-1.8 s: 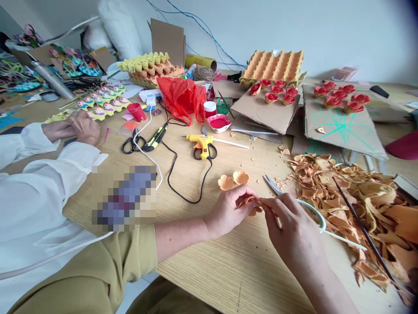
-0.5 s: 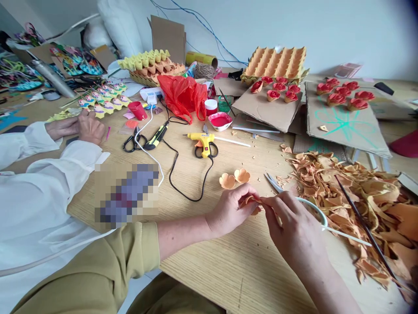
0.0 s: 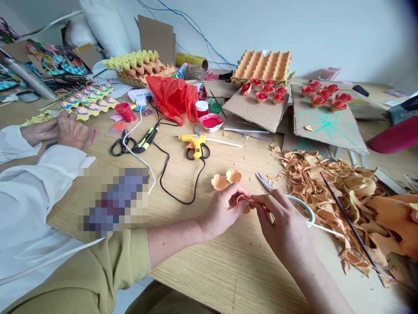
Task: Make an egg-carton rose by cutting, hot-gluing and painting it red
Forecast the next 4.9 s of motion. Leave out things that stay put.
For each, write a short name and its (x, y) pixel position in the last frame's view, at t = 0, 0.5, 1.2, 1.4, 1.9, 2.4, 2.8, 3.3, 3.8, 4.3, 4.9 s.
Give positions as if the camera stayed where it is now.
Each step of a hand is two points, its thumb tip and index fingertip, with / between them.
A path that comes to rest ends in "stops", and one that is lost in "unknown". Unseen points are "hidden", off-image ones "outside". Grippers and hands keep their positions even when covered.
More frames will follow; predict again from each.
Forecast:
thin pale wooden skewer: (308, 222) (309, 223) (311, 221) (310, 222) (311, 222) (310, 222) (315, 227) (309, 231) (315, 229) stops
left hand: (253, 201)/(249, 201) (253, 199)/(249, 199) (257, 200)/(250, 200) (255, 199)/(250, 199) (257, 200)/(250, 199) (253, 199)/(248, 198) (243, 195)/(248, 192) (248, 195)/(249, 193) (257, 202)/(255, 198) (254, 204)/(255, 195) (252, 199)/(252, 197)
right hand: (256, 202)/(250, 203) (256, 202)/(251, 204) (257, 202)/(250, 201) (257, 202)/(251, 204) (258, 202)/(251, 202) (259, 202)/(252, 203) (261, 203)/(260, 207) (257, 205)/(250, 201) (259, 204)/(255, 205) (260, 202)/(253, 202) (257, 203)/(251, 202)

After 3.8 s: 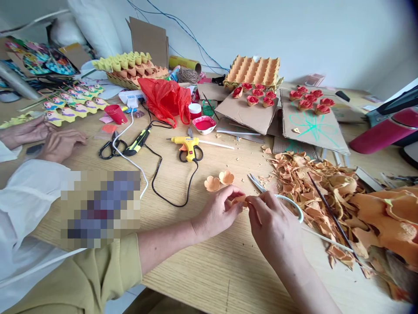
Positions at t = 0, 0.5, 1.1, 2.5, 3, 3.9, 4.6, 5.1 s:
left hand: (249, 203)/(247, 199) (246, 205)/(246, 196) (244, 200)/(244, 199) (247, 203)/(242, 206) (245, 202)/(243, 204) (244, 202)/(242, 204) (244, 201)/(242, 202) (244, 199)/(241, 199)

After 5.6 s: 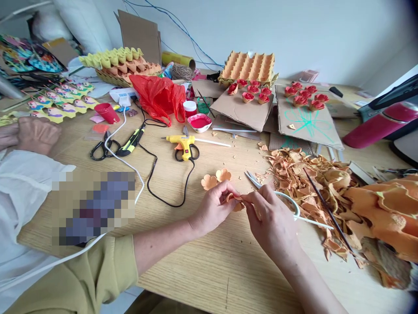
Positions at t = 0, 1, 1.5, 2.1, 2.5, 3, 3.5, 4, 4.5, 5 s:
thin pale wooden skewer: (296, 216) (300, 223) (299, 225) (297, 223) (297, 222) stops
left hand: (243, 199)/(239, 199) (240, 192)/(241, 191) (247, 205)/(244, 193) (243, 202)/(244, 195) (244, 198)/(243, 199) stops
right hand: (246, 200)/(242, 202) (251, 198)/(249, 198) (251, 200)/(245, 200) (248, 200)/(241, 201) (248, 202)/(243, 204) (248, 202)/(242, 205) (246, 200)/(244, 203) stops

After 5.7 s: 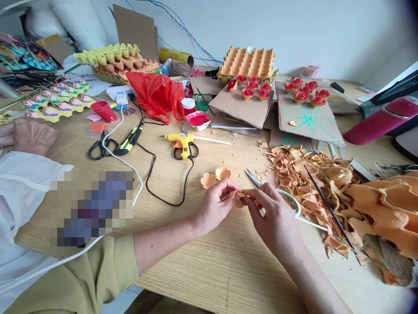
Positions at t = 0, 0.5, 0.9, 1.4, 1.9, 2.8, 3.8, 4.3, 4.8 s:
orange four-petal egg-carton flower: (236, 198) (236, 198) (237, 197) (232, 193) (235, 195) (239, 205) (243, 208) (245, 218) (246, 222)
thin pale wooden skewer: (296, 217) (297, 217) (298, 216) (300, 221) (299, 222) (337, 234) hidden hidden hidden
left hand: (247, 194)/(239, 196) (246, 193)/(240, 194) (248, 193)/(240, 194) (242, 192)/(238, 188) (247, 198)/(241, 189) (243, 218)/(247, 197) (240, 219)/(249, 200) (241, 224)/(250, 211) unknown
right hand: (247, 197)/(242, 198) (248, 197)/(241, 195) (247, 197)/(243, 199) (252, 196)/(249, 195) (252, 197)/(245, 196) (280, 189)/(277, 191) (289, 180)/(284, 180) (222, 172)/(217, 171) (183, 148)/(187, 145)

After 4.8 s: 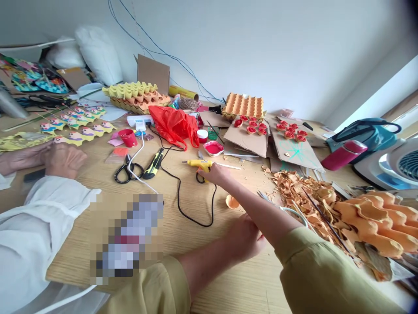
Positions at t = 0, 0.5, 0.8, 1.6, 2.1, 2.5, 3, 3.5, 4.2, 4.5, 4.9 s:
orange four-petal egg-carton flower: (272, 236) (274, 239) (274, 241) (285, 238) (256, 213) (263, 218) (258, 214) (262, 216) (259, 217) (259, 218) (258, 221)
yellow hot glue gun: (201, 166) (201, 163) (243, 154) (300, 185) (312, 194) (297, 206) (293, 210) (288, 208) (282, 211) (280, 212) (275, 213)
right hand: (204, 171)/(206, 169) (204, 166)/(204, 166) (242, 165)/(235, 170) (298, 202)/(289, 194) (307, 212)/(295, 204) (283, 212)/(276, 211) (275, 217)/(269, 210) (272, 218)/(268, 211) (267, 220)/(263, 212) (264, 220)/(260, 214) (261, 222)/(257, 218)

